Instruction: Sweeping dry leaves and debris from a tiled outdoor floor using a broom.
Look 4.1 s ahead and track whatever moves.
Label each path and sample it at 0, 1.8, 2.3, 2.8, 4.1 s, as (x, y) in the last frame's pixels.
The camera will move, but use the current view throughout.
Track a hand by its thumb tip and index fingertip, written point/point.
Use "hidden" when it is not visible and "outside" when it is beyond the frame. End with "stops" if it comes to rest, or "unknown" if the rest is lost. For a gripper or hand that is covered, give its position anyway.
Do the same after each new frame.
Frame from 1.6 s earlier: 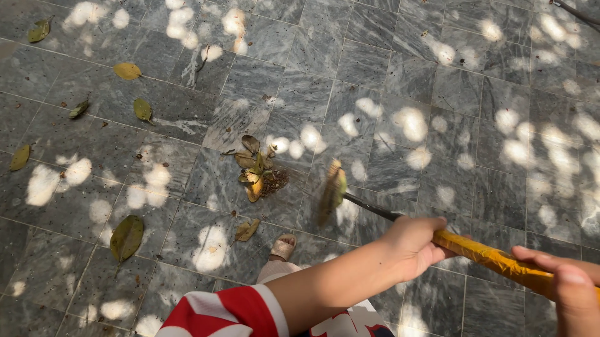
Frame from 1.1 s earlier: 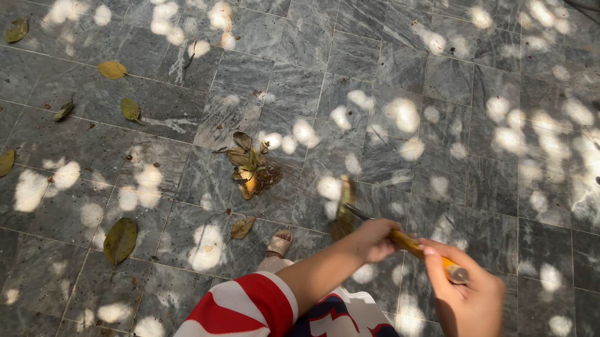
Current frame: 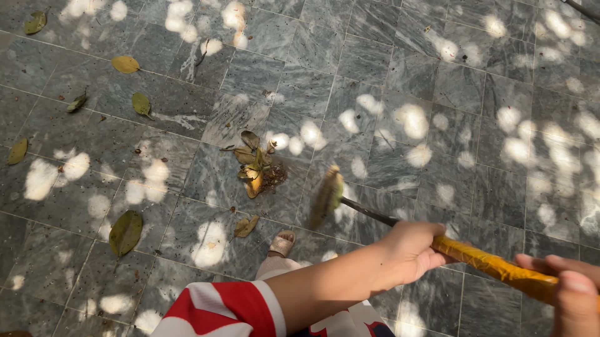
broom with yellow and black handle: (437, 242) (425, 216) (416, 243) (372, 275) hidden
left hand: (440, 225)/(441, 233) (432, 204)/(438, 210) (418, 241)/(415, 247) (378, 273)/(382, 274) (311, 261)/(307, 256)

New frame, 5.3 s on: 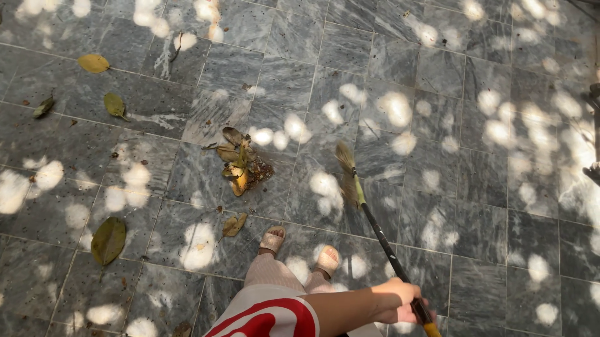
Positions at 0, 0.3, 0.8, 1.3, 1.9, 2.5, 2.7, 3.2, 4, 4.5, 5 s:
broom with yellow and black handle: (403, 279) (408, 272) (362, 236) (327, 207) (313, 194) (397, 238) (369, 242) (317, 223) (368, 227) (408, 249) (338, 227)
left hand: (420, 293)/(419, 292) (412, 260)/(411, 262) (362, 226)/(363, 228) (323, 197)/(326, 198) (310, 185)/(313, 189) (397, 226)/(398, 229) (369, 232)/(369, 231) (315, 211)/(317, 213) (360, 212)/(359, 217) (407, 234)/(411, 239) (336, 217)/(336, 217)

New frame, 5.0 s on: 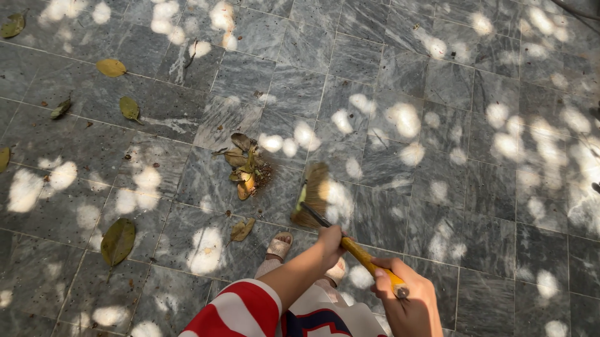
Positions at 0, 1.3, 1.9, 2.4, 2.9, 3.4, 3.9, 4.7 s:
broom with yellow and black handle: (344, 242) (372, 260) outside outside outside outside outside outside
left hand: (341, 230)/(341, 230) (352, 236)/(353, 241) (428, 308)/(424, 312) outside outside (521, 322)/(519, 331) outside outside
right hand: (378, 270)/(374, 263) (445, 334)/(449, 321) outside outside outside outside outside outside

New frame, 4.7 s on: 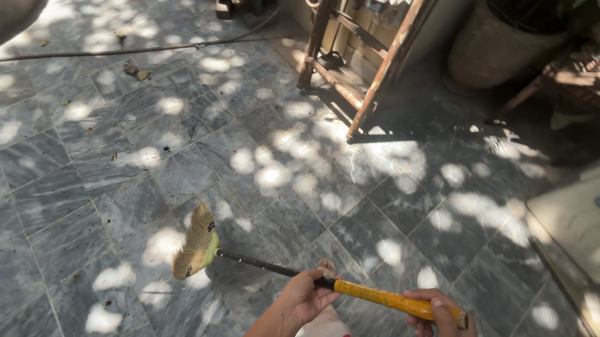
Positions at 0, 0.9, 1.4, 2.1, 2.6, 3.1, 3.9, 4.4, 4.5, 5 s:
broom with yellow and black handle: (330, 284) (344, 146) (342, 93) (341, 53) (340, 66) (321, 71) (303, 64) (339, 71) (332, 55) (314, 80)
left hand: (318, 271)/(328, 277) (334, 130)/(338, 132) (338, 88)/(340, 90) (340, 61)/(342, 61) (339, 80)/(344, 81) (319, 86)/(321, 88) (298, 76)/(299, 77) (333, 65)/(337, 67) (334, 71)/(339, 73) (314, 93)/(317, 98)
right hand: (436, 295)/(415, 299) (430, 146)/(417, 154) unknown

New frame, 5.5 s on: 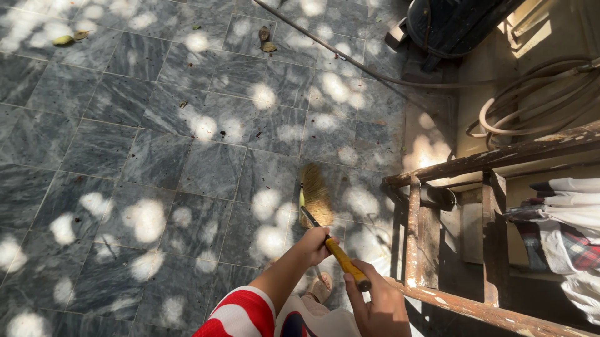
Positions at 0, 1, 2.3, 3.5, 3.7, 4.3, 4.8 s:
broom with yellow and black handle: (329, 242) (343, 251) (314, 233) (287, 246) (322, 256) (331, 258) (294, 247)
left hand: (327, 228)/(330, 231) (337, 232)/(342, 240) (322, 222)/(321, 224) (291, 228)/(290, 231) (324, 234)/(322, 238) (340, 247)/(348, 251) (303, 233)/(305, 238)
right hand: (346, 274)/(354, 257) (428, 297)/(423, 280) (307, 268)/(317, 251) (345, 273)/(343, 259) (380, 295)/(383, 277) (304, 275)/(319, 267) (295, 259)/(301, 258)

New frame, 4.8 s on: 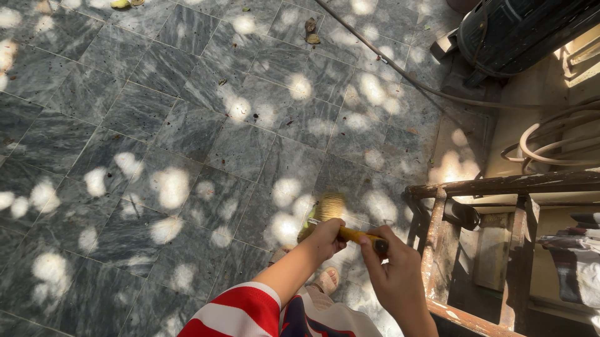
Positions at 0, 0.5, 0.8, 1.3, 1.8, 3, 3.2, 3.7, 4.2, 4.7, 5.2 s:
broom with yellow and black handle: (342, 232) (328, 220) (340, 225) (418, 246) (391, 259) (277, 209) (299, 216) (356, 284) outside (256, 325) (183, 269)
left hand: (343, 222)/(344, 227) (330, 211)/(330, 216) (338, 215)/(315, 214) (417, 233)/(373, 234) (394, 247)/(394, 250) (283, 199)/(280, 205) (303, 205)/(284, 210) (372, 262)/(372, 268) outside (286, 297)/(286, 304) (217, 249)/(222, 254)
right hand: (363, 239)/(365, 240) (384, 237)/(377, 236) (413, 248)/(402, 244) (572, 292)/(543, 291) (430, 262)/(438, 263) (324, 225)/(322, 222) (356, 242)/(353, 236) outside outside outside (165, 314)/(180, 302)

